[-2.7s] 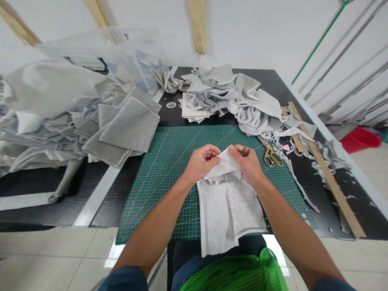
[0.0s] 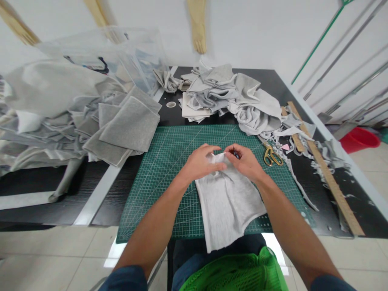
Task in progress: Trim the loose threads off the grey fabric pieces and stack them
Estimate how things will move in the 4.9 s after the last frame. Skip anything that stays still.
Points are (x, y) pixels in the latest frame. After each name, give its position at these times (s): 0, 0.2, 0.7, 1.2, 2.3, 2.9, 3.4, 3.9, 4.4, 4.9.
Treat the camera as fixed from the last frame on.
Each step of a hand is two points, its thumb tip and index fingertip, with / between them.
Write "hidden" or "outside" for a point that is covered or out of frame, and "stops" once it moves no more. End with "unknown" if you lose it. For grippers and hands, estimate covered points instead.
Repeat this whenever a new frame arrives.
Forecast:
light grey fabric piece: (227, 198) (224, 198) (222, 186) (222, 181) (218, 181) (220, 179) stops
left hand: (224, 163)/(218, 156) (214, 154)/(209, 161) (198, 154)/(205, 144) (211, 157)/(207, 160) (220, 156)/(216, 159) (222, 154)/(212, 149) (223, 157)/(222, 155) (221, 152)/(220, 156) (218, 151)/(218, 151) (219, 151)/(220, 150)
right hand: (226, 155)/(225, 155) (221, 162)/(223, 158) (225, 164)/(225, 161) (226, 160)/(226, 155) (227, 153)/(227, 151) (225, 153)/(223, 144) (227, 149)/(227, 154) (229, 151)/(229, 142) (224, 155)/(228, 135) (222, 155)/(221, 145)

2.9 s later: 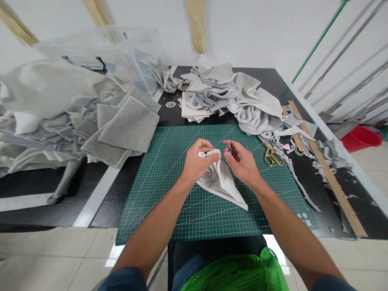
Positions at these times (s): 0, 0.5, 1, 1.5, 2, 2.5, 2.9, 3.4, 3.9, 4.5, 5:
small dark thread snips: (231, 149) (242, 151) (239, 149) (231, 152) (229, 152) (226, 152) (223, 151) (223, 150) (223, 150) (227, 154) (228, 154)
left hand: (222, 155)/(212, 150) (223, 157)/(222, 156) (221, 153)/(220, 157) (218, 151)/(218, 151) (219, 152)/(220, 151) (219, 151)/(221, 150) (220, 152)/(221, 151) (220, 151)/(221, 152) (220, 150)/(221, 149) stops
right hand: (225, 154)/(222, 144) (227, 150)/(227, 155) (229, 152)/(229, 143) (224, 156)/(227, 135) (222, 156)/(221, 145) stops

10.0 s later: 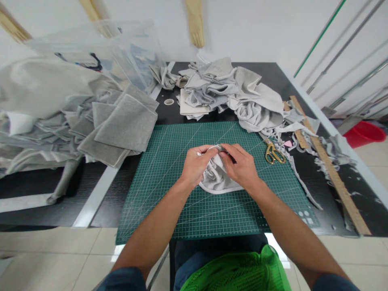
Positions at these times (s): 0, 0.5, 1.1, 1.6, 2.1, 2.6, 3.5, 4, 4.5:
small dark thread snips: (225, 151) (226, 152) (231, 152) (235, 147) (230, 152) (234, 149) (232, 149) (245, 147) (224, 151)
left hand: (219, 150)/(220, 149) (218, 149)/(220, 149) (216, 148)/(216, 147) (202, 146)/(203, 145) (217, 161)/(225, 149) (210, 162)/(214, 151) (223, 165)/(222, 157) (217, 153)/(217, 152) (217, 153)/(217, 151)
right hand: (224, 154)/(218, 147) (224, 154)/(218, 148) (219, 159)/(223, 150) (227, 154)/(229, 152) (222, 162)/(226, 158) (225, 158)/(228, 154) (223, 156)/(226, 154) (235, 146)/(237, 135) (223, 157)/(217, 145)

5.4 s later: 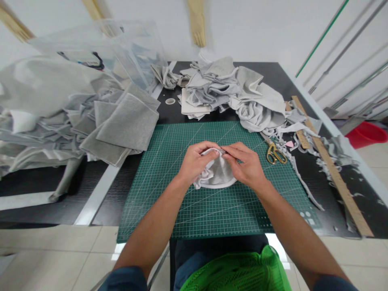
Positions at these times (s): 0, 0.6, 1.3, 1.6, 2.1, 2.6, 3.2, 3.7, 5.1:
small dark thread snips: (227, 151) (238, 154) (239, 149) (227, 151) (226, 152) (227, 153) (227, 152) (245, 147) (244, 145)
left hand: (220, 153)/(220, 150) (211, 147)/(209, 145) (217, 153)/(211, 144) (218, 153)/(211, 144) (218, 153)/(210, 145) (219, 153)/(209, 144) (219, 153)/(209, 145) (213, 150)/(210, 143) (214, 144)/(211, 141)
right hand: (225, 156)/(218, 149) (224, 158)/(227, 156) (231, 151)/(229, 143) (226, 156)/(221, 148) (225, 156)/(219, 149) (226, 155)/(220, 150) (227, 155)/(220, 151) (234, 145)/(234, 142) (234, 147)/(233, 145)

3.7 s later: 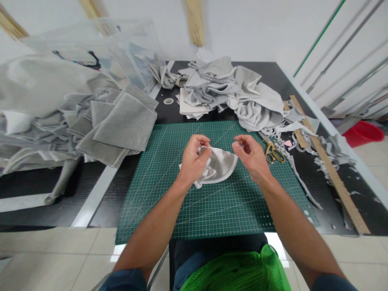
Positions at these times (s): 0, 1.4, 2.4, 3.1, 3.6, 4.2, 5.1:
light grey fabric piece: (216, 167) (213, 166) (209, 171) (209, 171) (208, 173) stops
small dark thread snips: (244, 146) (242, 145) (232, 154) (233, 147) (229, 153) stops
left hand: (212, 150)/(209, 143) (212, 144)/(209, 141) (219, 154)/(203, 160) (225, 159)/(220, 152) (224, 155)/(209, 159) (220, 155)/(203, 159) (220, 153)/(215, 151)
right hand: (232, 145)/(233, 142) (233, 146)/(231, 145) (218, 159)/(223, 144) (226, 152)/(228, 145) (215, 160)/(221, 150) (222, 154)/(224, 151) (221, 157)/(223, 159)

